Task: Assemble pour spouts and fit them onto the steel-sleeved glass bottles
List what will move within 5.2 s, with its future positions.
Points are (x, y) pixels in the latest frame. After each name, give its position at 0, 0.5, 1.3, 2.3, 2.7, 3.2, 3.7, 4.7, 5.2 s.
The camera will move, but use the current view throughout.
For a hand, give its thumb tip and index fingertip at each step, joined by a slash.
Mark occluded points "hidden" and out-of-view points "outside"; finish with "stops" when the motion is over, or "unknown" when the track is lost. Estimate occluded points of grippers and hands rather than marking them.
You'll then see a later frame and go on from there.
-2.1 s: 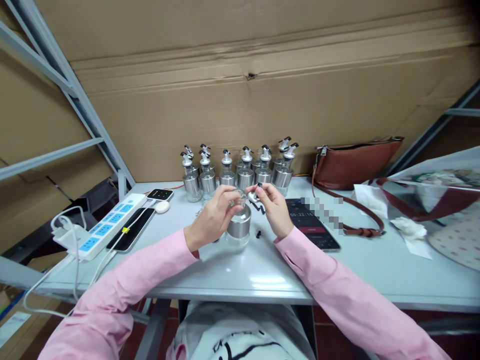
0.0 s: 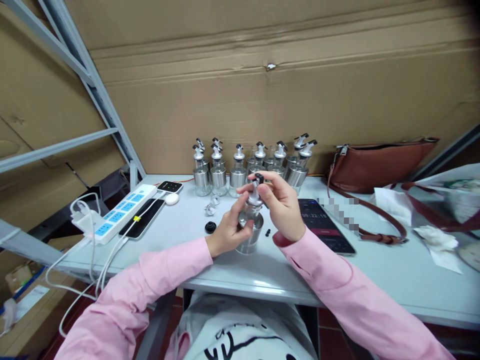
steel-sleeved glass bottle: (249, 229) (249, 230) (249, 232) (248, 235) (248, 216) (241, 191) (237, 180) stops
assembled silver and black pour spout: (255, 194) (254, 197) (254, 200) (255, 199) (248, 184) (245, 161) (240, 154) stops
silver spout body: (209, 210) (209, 210) (209, 210) (209, 210) (209, 210) (209, 210) (209, 210) (233, 216) (243, 218)
left hand: (252, 223)/(247, 195) (251, 223)/(245, 195) (252, 225)/(250, 200) (250, 224)/(245, 198) (249, 210)/(244, 184) (221, 196)/(227, 187) (204, 189)/(211, 192) (242, 222)/(232, 214) (251, 237)/(242, 226)
right hand: (259, 186)/(252, 178) (259, 190)/(252, 180) (256, 194)/(250, 184) (241, 203)/(246, 181) (254, 195)/(244, 162) (246, 178)/(237, 165) (242, 164)/(234, 157) (247, 205)/(242, 200) (242, 216)/(239, 214)

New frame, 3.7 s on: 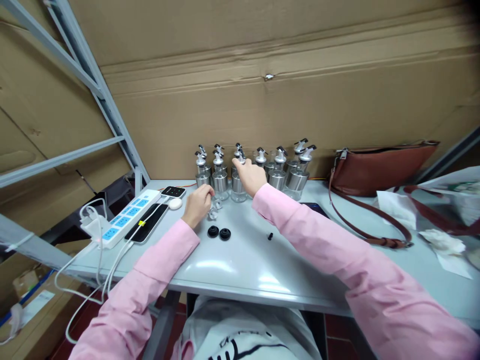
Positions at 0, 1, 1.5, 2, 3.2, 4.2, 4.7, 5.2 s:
silver spout body: (212, 215) (235, 220) (244, 222) (249, 218) stops
small black spout cap: (269, 238) (269, 238) (269, 238) (269, 238) (269, 238) (253, 208) stops
left hand: (207, 194)/(213, 197) (244, 226)/(234, 219) (253, 241)/(244, 230) (252, 236)/(248, 220) (248, 230)/(251, 219) stops
right hand: (243, 169)/(235, 162) (249, 209)/(244, 204) (244, 221)/(241, 218) (251, 215)/(249, 210) (263, 231)/(260, 229) (255, 205)/(253, 207) (256, 204)/(249, 205) (255, 208)/(249, 210)

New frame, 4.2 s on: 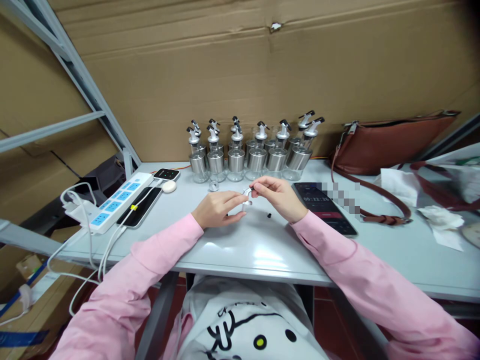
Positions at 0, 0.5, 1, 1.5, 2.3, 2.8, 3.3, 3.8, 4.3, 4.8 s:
silver spout body: (247, 197) (247, 196) (247, 198) (250, 200) (250, 197) (254, 188) (247, 212) (247, 214) (253, 199) (255, 198)
round black stopper: hidden hidden hidden hidden hidden hidden (231, 207) (234, 209) (241, 193) (243, 193)
small black spout cap: (251, 188) (250, 188) (254, 188) (256, 190) (254, 188) (261, 179) (261, 182) (260, 184) (259, 187) hidden
left hand: (245, 212)/(248, 201) (245, 212)/(249, 201) (246, 213)/(250, 201) (248, 217)/(251, 202) (246, 215)/(251, 197) (241, 214)/(240, 209) (248, 226)/(239, 197) (247, 233)/(242, 200) (238, 197)/(234, 198) (240, 198)/(236, 199)
right hand: (253, 185)/(251, 187) (255, 184)/(247, 186) (253, 189)/(247, 191) (254, 191)/(249, 194) (249, 192)/(246, 193) (255, 182)/(251, 187) (244, 204)/(237, 206) (244, 206)/(241, 209) (253, 191)/(249, 194) (254, 189)/(250, 192)

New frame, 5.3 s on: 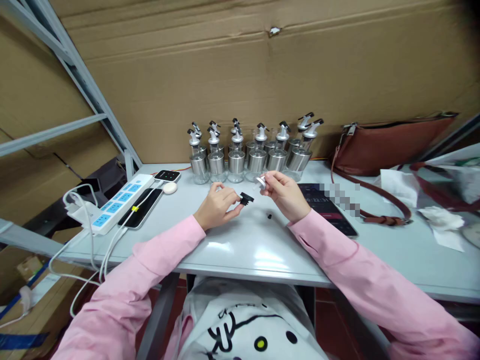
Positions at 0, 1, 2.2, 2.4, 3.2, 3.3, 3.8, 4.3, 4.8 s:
silver spout body: (263, 184) (250, 194) (241, 191) (242, 191) stops
left hand: (242, 204)/(238, 204) (241, 206)/(242, 197) (238, 208)/(241, 192) (239, 209)/(241, 193) (239, 209)/(241, 196) (240, 209)/(241, 196) (242, 206)/(246, 194) stops
right hand: (265, 175)/(262, 180) (252, 188)/(253, 193) (245, 209)/(240, 193) (245, 210)/(240, 194) (246, 210)/(240, 200) (246, 210)/(241, 199) (249, 208)/(247, 198) (249, 206)/(247, 195) (249, 204)/(249, 196)

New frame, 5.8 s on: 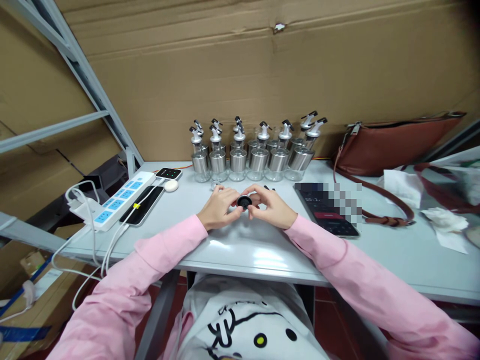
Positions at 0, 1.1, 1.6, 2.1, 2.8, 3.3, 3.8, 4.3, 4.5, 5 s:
round black stopper: (244, 202) (244, 204) (244, 197) (243, 201) (236, 203) (233, 204) stops
small black spout cap: hidden hidden hidden hidden (242, 185) (244, 191) (247, 196) stops
black spout lever: (267, 188) (267, 188) hidden hidden (272, 191) (251, 198) (251, 201) (248, 200) (249, 200) (248, 204)
left hand: (243, 207)/(238, 209) (239, 209)/(234, 211) (241, 202)/(241, 194) (244, 205)/(246, 194) (236, 205)/(244, 201) (233, 209)/(239, 201) (245, 206)/(240, 202) (244, 205)/(240, 206) (244, 205)/(241, 205) (247, 213)/(243, 195)
right hand: (249, 210)/(243, 198) (248, 211)/(248, 203) (246, 205)/(249, 196) (252, 193)/(248, 190) (273, 190)/(272, 194) (254, 196)/(252, 198) (253, 200)/(251, 201) (248, 203)/(246, 196) (247, 201)/(248, 197) (247, 199)/(251, 197)

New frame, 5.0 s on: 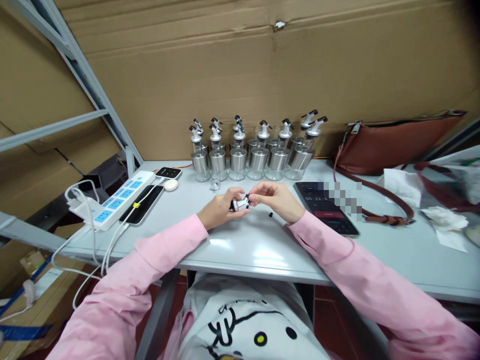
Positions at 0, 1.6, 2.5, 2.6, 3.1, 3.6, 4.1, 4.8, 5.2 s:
small black spout cap: (247, 196) (251, 191) (251, 191) (251, 191) (250, 190) (251, 190) (253, 187) (251, 189) (251, 190)
right hand: (247, 198)/(251, 196) (248, 195)/(256, 192) (248, 195)/(256, 191) (248, 194)/(256, 191) (248, 195)/(256, 192) (249, 193)/(257, 191) (251, 190)/(258, 188) (250, 192)/(254, 190) (251, 193)/(251, 192)

